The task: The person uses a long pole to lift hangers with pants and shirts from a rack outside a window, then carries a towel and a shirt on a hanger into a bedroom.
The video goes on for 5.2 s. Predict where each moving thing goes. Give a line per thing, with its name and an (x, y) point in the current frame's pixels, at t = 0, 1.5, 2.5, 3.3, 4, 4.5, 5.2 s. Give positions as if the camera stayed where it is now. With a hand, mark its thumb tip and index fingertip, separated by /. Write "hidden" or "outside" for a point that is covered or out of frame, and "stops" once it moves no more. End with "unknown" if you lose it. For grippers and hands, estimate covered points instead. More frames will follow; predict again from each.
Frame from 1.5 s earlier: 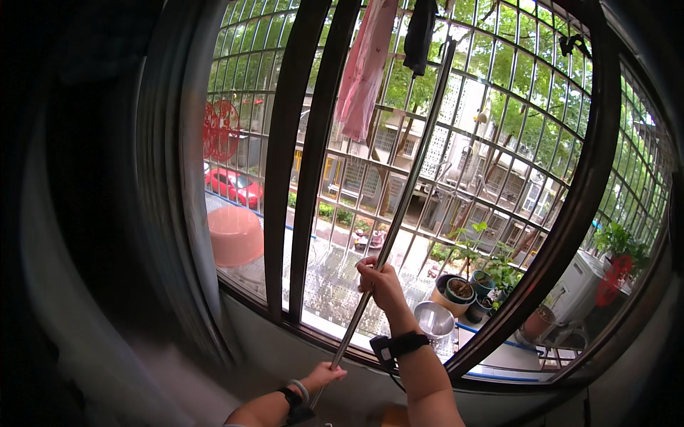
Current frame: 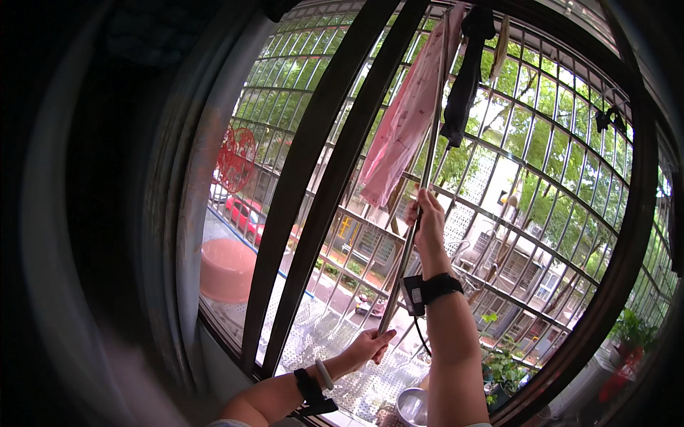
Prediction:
long metal clothes pole: (423, 192) (408, 197) (386, 307) (369, 357) (387, 381) (407, 401) (405, 397)
pink floral pants on a hanger: (411, 101) (422, 133) (281, 287) (398, 412) (487, 400) (550, 425) hidden
left hand: (394, 332)/(385, 346) (357, 360)/(352, 361) (316, 417)/(309, 413) outside outside outside outside
right hand: (424, 189)/(413, 186) (399, 208)/(394, 212) (365, 311)/(368, 324) (329, 384)/(332, 393) (347, 414)/(350, 421) outside outside

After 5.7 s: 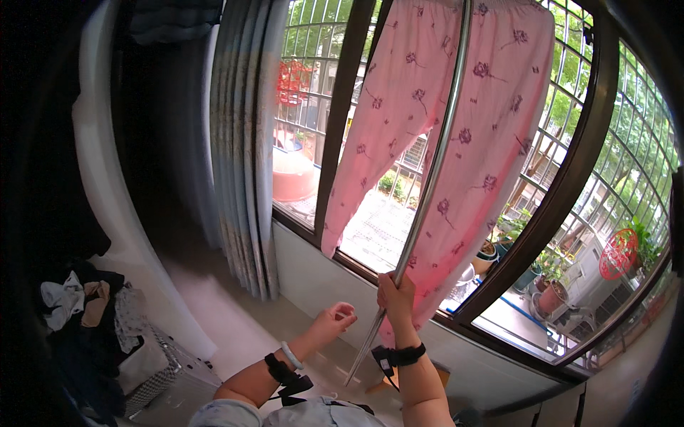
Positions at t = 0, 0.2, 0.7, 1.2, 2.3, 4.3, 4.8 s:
long metal clothes pole: (433, 181) (430, 181) (443, 197) (327, 207) (79, 259) (212, 238) (408, 216)
pink floral pants on a hanger: (447, 112) (426, 107) (388, 96) (300, 183) (43, 171) hidden hidden
left hand: (356, 316)/(353, 309) (326, 275)/(309, 254) (292, 194)/(277, 168) (285, 337)/(282, 334) (177, 418)/(180, 411) (261, 402)/(251, 390) (369, 399)/(364, 397)
right hand: (382, 274)/(384, 280) (372, 297)/(374, 301) (362, 357)/(360, 360) (336, 360)/(342, 369) (143, 369)/(148, 370) (237, 359)/(245, 367) (373, 338)/(376, 349)

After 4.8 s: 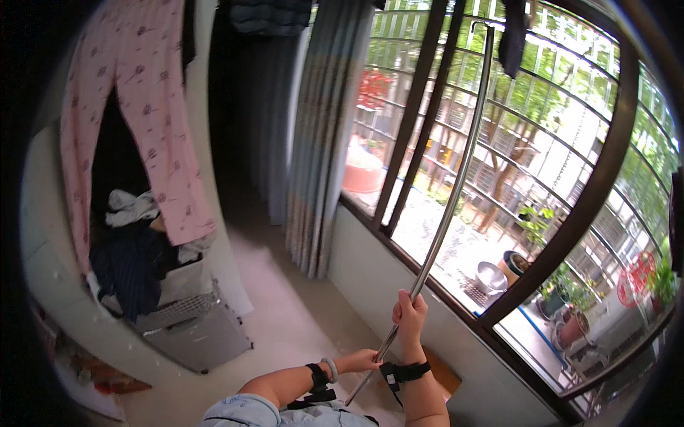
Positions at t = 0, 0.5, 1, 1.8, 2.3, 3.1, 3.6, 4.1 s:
long metal clothes pole: (453, 203) (484, 177) (475, 132) (492, 107) (504, 113) (511, 115) (514, 112) (508, 111)
left hand: (383, 366)/(378, 365) (389, 349)/(381, 352) (417, 283)/(406, 288) (482, 163)/(474, 174) (488, 181)/(485, 194) (490, 188)/(488, 197) (494, 180)/(493, 190) (497, 173)/(491, 184)
right hand: (404, 291)/(404, 302) (442, 232)/(441, 242) (454, 158)/(453, 159) (492, 113)/(494, 109) (498, 126)/(497, 125) (503, 131)/(503, 124) (508, 124)/(507, 119) (506, 120)/(504, 121)

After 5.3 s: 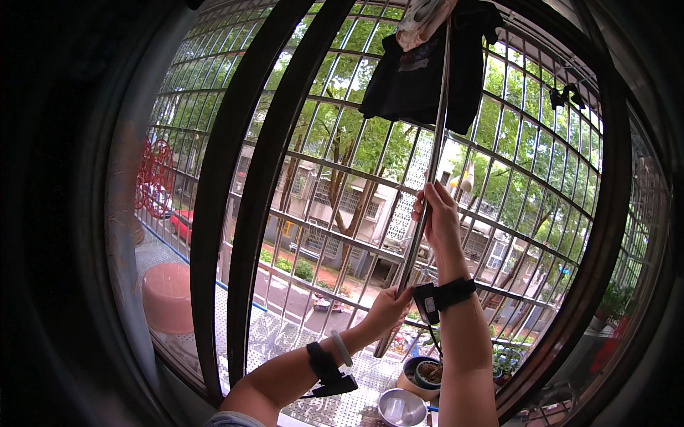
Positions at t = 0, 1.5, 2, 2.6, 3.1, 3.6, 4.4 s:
long metal clothes pole: (433, 171) (420, 193) (423, 183) (421, 206) (429, 171) (431, 171) (421, 199)
black T-shirt with blue flower print on a hanger: (430, 69) (443, 79) (456, 80) (461, 88) (470, 74) (478, 79) (475, 78)
left hand: (413, 285)/(404, 305) (398, 311)/(391, 327) (399, 303)/(390, 319) (395, 329)/(386, 342) (399, 297)/(388, 308) (399, 298)/(389, 312) (393, 325)/(386, 338)
right hand: (430, 184)/(424, 187) (417, 204)/(410, 206) (423, 195)/(416, 200) (419, 219)/(412, 224) (426, 180)/(418, 183) (425, 183)/(417, 183) (415, 212)/(409, 215)

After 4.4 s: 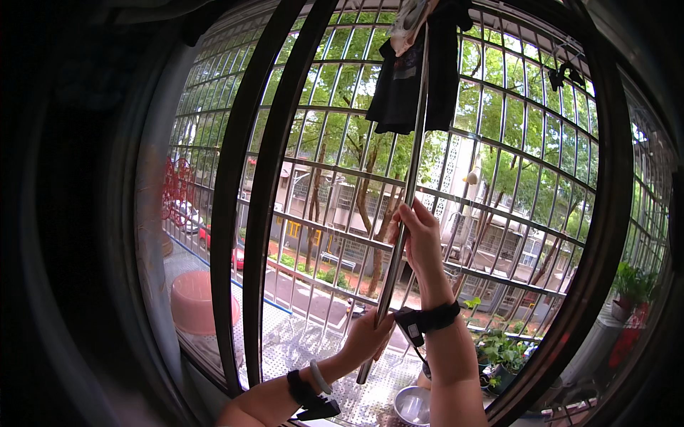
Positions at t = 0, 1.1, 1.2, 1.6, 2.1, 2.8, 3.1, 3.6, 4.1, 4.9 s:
long metal clothes pole: (410, 192) (421, 185) (423, 188) (423, 196) (422, 196) (427, 157) (427, 186) (425, 216) (442, 237) (443, 234)
black T-shirt with blue flower print on a hanger: (419, 69) (437, 74) (439, 72) (425, 70) (430, 69) (428, 68) (433, 70) (444, 119) (434, 121) (424, 115)
left hand: (392, 315)/(386, 328) (404, 305)/(397, 318) (406, 311)/(399, 323) (409, 317)/(401, 328) (409, 316)/(401, 328) (416, 275)/(406, 289) (411, 309)/(401, 320) (375, 399)/(367, 400) (387, 411)/(382, 408) (385, 416)/(400, 407)
right hand: (405, 205)/(399, 208) (418, 194)/(414, 198) (419, 200)/(415, 204) (421, 205)/(415, 210) (419, 206)/(415, 211) (425, 164)/(418, 166) (424, 199)/(416, 196) (408, 266)/(400, 263) (425, 296)/(413, 292) (434, 248)/(426, 244)

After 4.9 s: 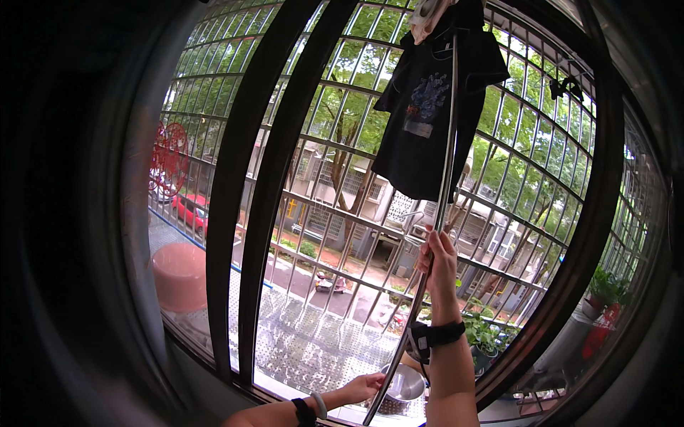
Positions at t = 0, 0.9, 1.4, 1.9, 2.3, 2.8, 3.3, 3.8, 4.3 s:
long metal clothes pole: (440, 219) (437, 231) (468, 262) (450, 297) (379, 319) hidden hidden hidden hidden
black T-shirt with blue flower print on a hanger: (435, 107) (444, 105) (478, 178) (508, 235) (427, 253) hidden hidden hidden hidden
left hand: (378, 390)/(391, 382) (370, 403)/(379, 397) (356, 283)/(336, 259) (414, 350)/(405, 326) outside unknown
right hand: (435, 232)/(427, 227) (423, 253)/(419, 247) (408, 371)/(412, 363) outside/(409, 423) outside unknown

